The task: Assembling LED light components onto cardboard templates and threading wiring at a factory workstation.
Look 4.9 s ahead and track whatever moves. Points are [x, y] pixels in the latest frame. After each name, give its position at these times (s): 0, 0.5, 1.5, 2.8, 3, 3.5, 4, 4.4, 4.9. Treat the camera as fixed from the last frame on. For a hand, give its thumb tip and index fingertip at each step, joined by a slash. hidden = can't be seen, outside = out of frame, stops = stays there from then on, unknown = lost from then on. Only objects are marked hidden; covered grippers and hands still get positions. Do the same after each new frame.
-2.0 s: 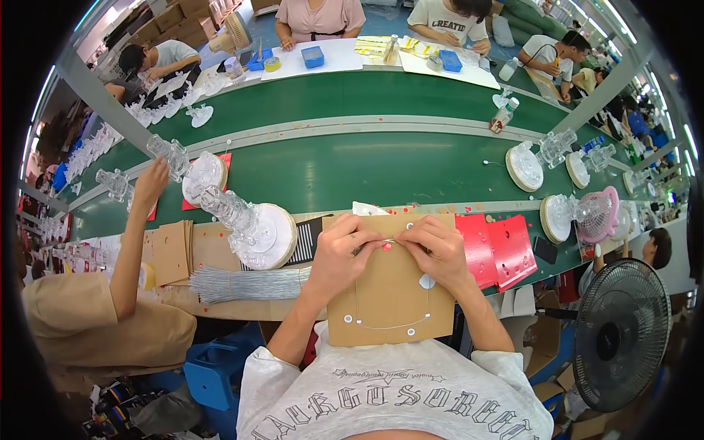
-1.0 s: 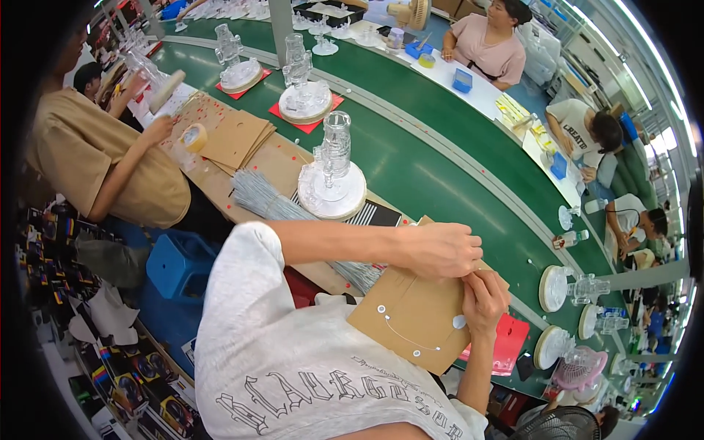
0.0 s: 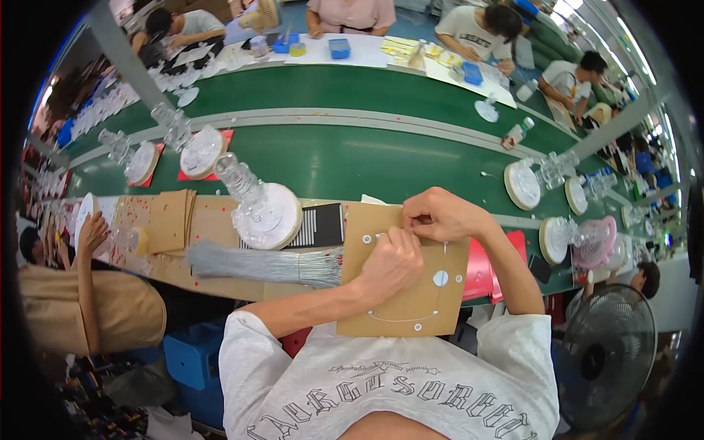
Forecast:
red and brown cardboard template: [405, 273] [413, 270] [423, 270] [424, 247] [410, 231] [403, 176] [410, 159] stops
clear lamp with round white base: hidden hidden hidden hidden hidden [440, 164] [446, 143] [427, 151] [427, 151]
thin silver wire: [403, 320] [403, 318] [411, 316] [408, 294] [391, 276] hidden hidden hidden hidden
clear lamp with round white base: [535, 179] [535, 179] [535, 179] [535, 179] [535, 179] [535, 179] [535, 179] [518, 187] [509, 203]
left hand: [402, 257]/[397, 247] [381, 231]/[406, 221] [386, 244]/[418, 234] [402, 222]/[425, 211] [385, 197]/[404, 181] [295, 207]/[299, 199] [342, 209]/[349, 212] [358, 225]/[364, 222] [420, 235]/[444, 248]
right hand: [415, 231]/[414, 229] [409, 241]/[418, 233] [421, 245]/[424, 236] [417, 262]/[423, 237] [410, 241]/[416, 214] [435, 165]/[435, 156] [455, 127]/[458, 115] [547, 169]/[557, 161] [574, 229]/[603, 208]

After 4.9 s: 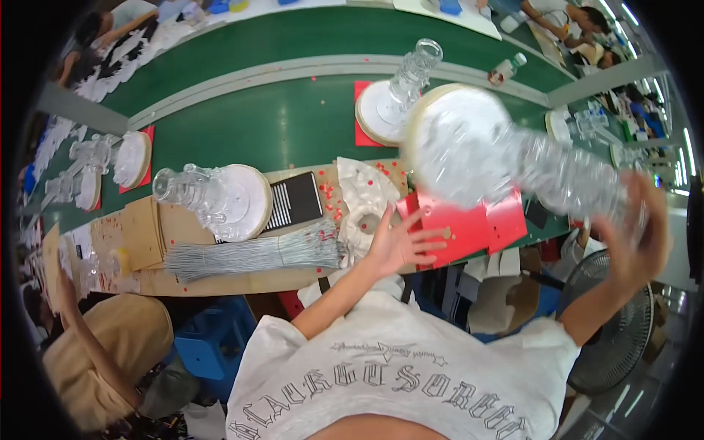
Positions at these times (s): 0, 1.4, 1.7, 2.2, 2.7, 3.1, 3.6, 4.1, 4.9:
clear lamp with round white base: [500, 157] [376, 208] [393, 202] [409, 206] [406, 204] [385, 193] [372, 188] [365, 187] [379, 192]
red and brown cardboard template: [505, 221] [505, 221] [505, 221] [505, 221] [505, 221] [505, 221] [505, 221] [505, 210] [484, 174]
left hand: [395, 201]/[425, 210] [341, 272]/[301, 229] [337, 259]/[330, 246] [348, 243]/[342, 249] [282, 251]/[265, 225] [350, 229]/[349, 259] [334, 225]/[337, 259] [325, 219]/[330, 256] [350, 228]/[357, 251]
right hand: [593, 211]/[631, 188] [393, 276]/[399, 237] [426, 261]/[423, 225] [375, 285]/[365, 248] [389, 275]/[379, 245] [448, 237]/[455, 209] [474, 239]/[489, 226] [477, 233]/[492, 226] [517, 228]/[505, 216]

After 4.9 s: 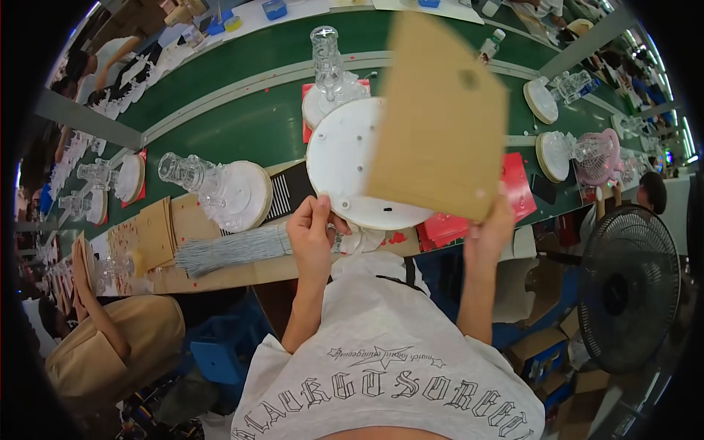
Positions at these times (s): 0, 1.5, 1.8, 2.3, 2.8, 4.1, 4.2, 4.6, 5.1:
red and brown cardboard template: [439, 123] [373, 174] [371, 178] [361, 184] [334, 188] [366, 213] [367, 215] [378, 210] [434, 178]
left hand: [320, 194]/[329, 216] [336, 180]/[326, 135] [345, 177]/[333, 134] [337, 178]/[326, 144] [374, 249]/[374, 195] [389, 192]/[384, 162] [391, 195]/[386, 165] [375, 200]/[382, 166] [409, 244]/[403, 180]
right hand: [503, 187]/[489, 176] [431, 199]/[436, 158] [420, 183]/[418, 149] [411, 181]/[400, 158] [414, 220]/[403, 196] [332, 226]/[335, 223] [332, 229]/[334, 222] [336, 226]/[337, 205] [479, 207]/[471, 204]

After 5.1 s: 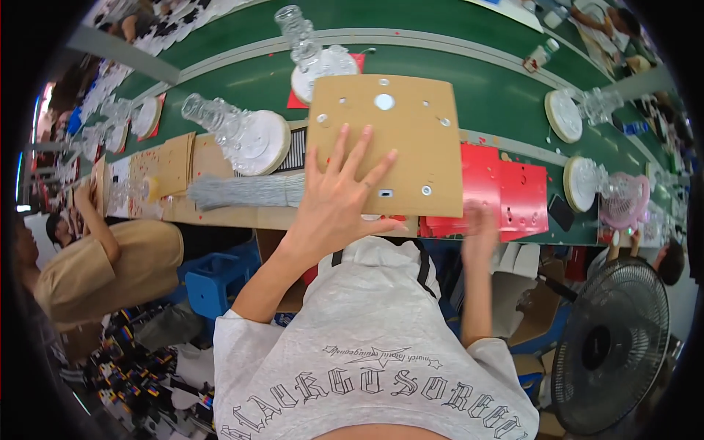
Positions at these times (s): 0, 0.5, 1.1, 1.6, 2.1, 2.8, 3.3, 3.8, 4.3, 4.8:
red and brown cardboard template: [384, 144] [387, 142] [387, 139] [383, 141] [383, 140] [377, 138] [379, 141] [383, 141] [391, 141] [401, 144]
thin silver wire: hidden [530, 156] [551, 190] [550, 188] [543, 192] [539, 179] [544, 195] [549, 194] [538, 194] [514, 183]
left hand: [391, 219]/[396, 153] [403, 216]/[418, 173] [402, 217]/[428, 176] [399, 220]/[426, 178] [401, 220]/[427, 181] [395, 218]/[420, 180] [392, 219]/[417, 185] [396, 218]/[415, 181] [417, 176]/[415, 168] [394, 172]/[390, 172]
right hand: [487, 208]/[480, 202] [553, 175]/[546, 156] [462, 195]/[449, 171] [461, 199]/[447, 172] [459, 202]/[449, 177] [461, 200]/[444, 170] [461, 200]/[453, 177] [462, 194]/[453, 173] [455, 194]/[451, 174] [428, 217]/[441, 157]

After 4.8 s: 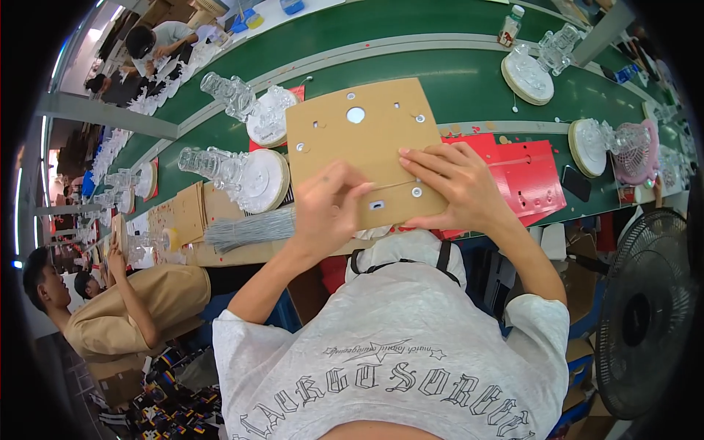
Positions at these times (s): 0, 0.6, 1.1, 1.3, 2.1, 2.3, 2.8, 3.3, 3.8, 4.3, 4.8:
red and brown cardboard template: [365, 157] [369, 162] [374, 173] [365, 169] [370, 169] [373, 169] stops
thin silver wire: [489, 165] [469, 167] [460, 190] [457, 177] [459, 189] [462, 190] [463, 188] [466, 184] [470, 187] [463, 188] [461, 194]
left hand: [365, 186]/[359, 187] [307, 196]/[275, 164] [346, 230]/[312, 170] [337, 227]/[309, 168] [342, 231]/[322, 165] [343, 234]/[325, 170] [344, 235]/[324, 171] [344, 244]/[320, 173] [344, 238]/[321, 171] [343, 237]/[320, 170] [347, 230]/[323, 175]
right hand: [412, 221]/[408, 160] [367, 199]/[350, 192] [383, 234]/[357, 226] [400, 235]/[360, 216] [389, 242]/[354, 218] [392, 241]/[358, 220] [393, 242]/[364, 218] [396, 232]/[369, 216] [405, 227]/[379, 209] [397, 229]/[370, 213] [383, 235]/[359, 220]

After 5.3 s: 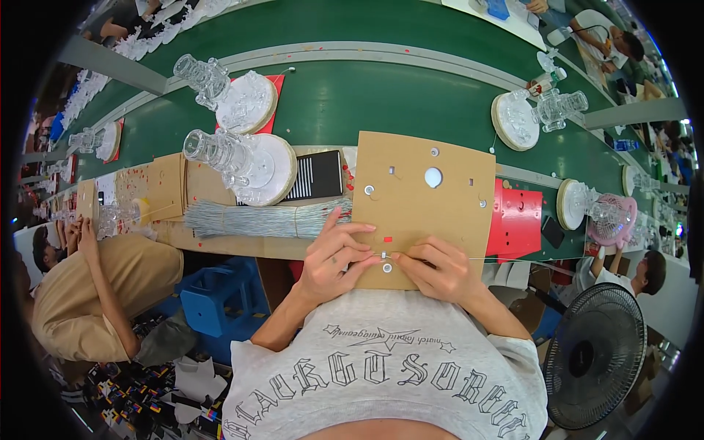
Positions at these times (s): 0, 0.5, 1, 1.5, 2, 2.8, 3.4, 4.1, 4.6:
red and brown cardboard template: [422, 211] [421, 210] [421, 211] [442, 210] [428, 213] [430, 222] [433, 230] [435, 229] [443, 230]
thin silver wire: [489, 256] [488, 256] [485, 257] [502, 241] [521, 232] [504, 262] [502, 269] [507, 267] [510, 267]
left hand: [376, 259]/[364, 257] [366, 254]/[355, 258] [380, 222]/[370, 210] [406, 228]/[406, 200] [434, 241]/[459, 207] [447, 245]/[463, 200] [450, 247]/[469, 205] [454, 245]/[470, 206] [455, 248]/[482, 195]
right hand: [405, 262]/[401, 256] [401, 263]/[398, 257] [399, 268]/[389, 257] [543, 233]/[548, 216] [602, 174]/[604, 154] [490, 218]/[483, 190] [489, 226]/[481, 197] [495, 227]/[490, 202] [501, 228]/[499, 207]

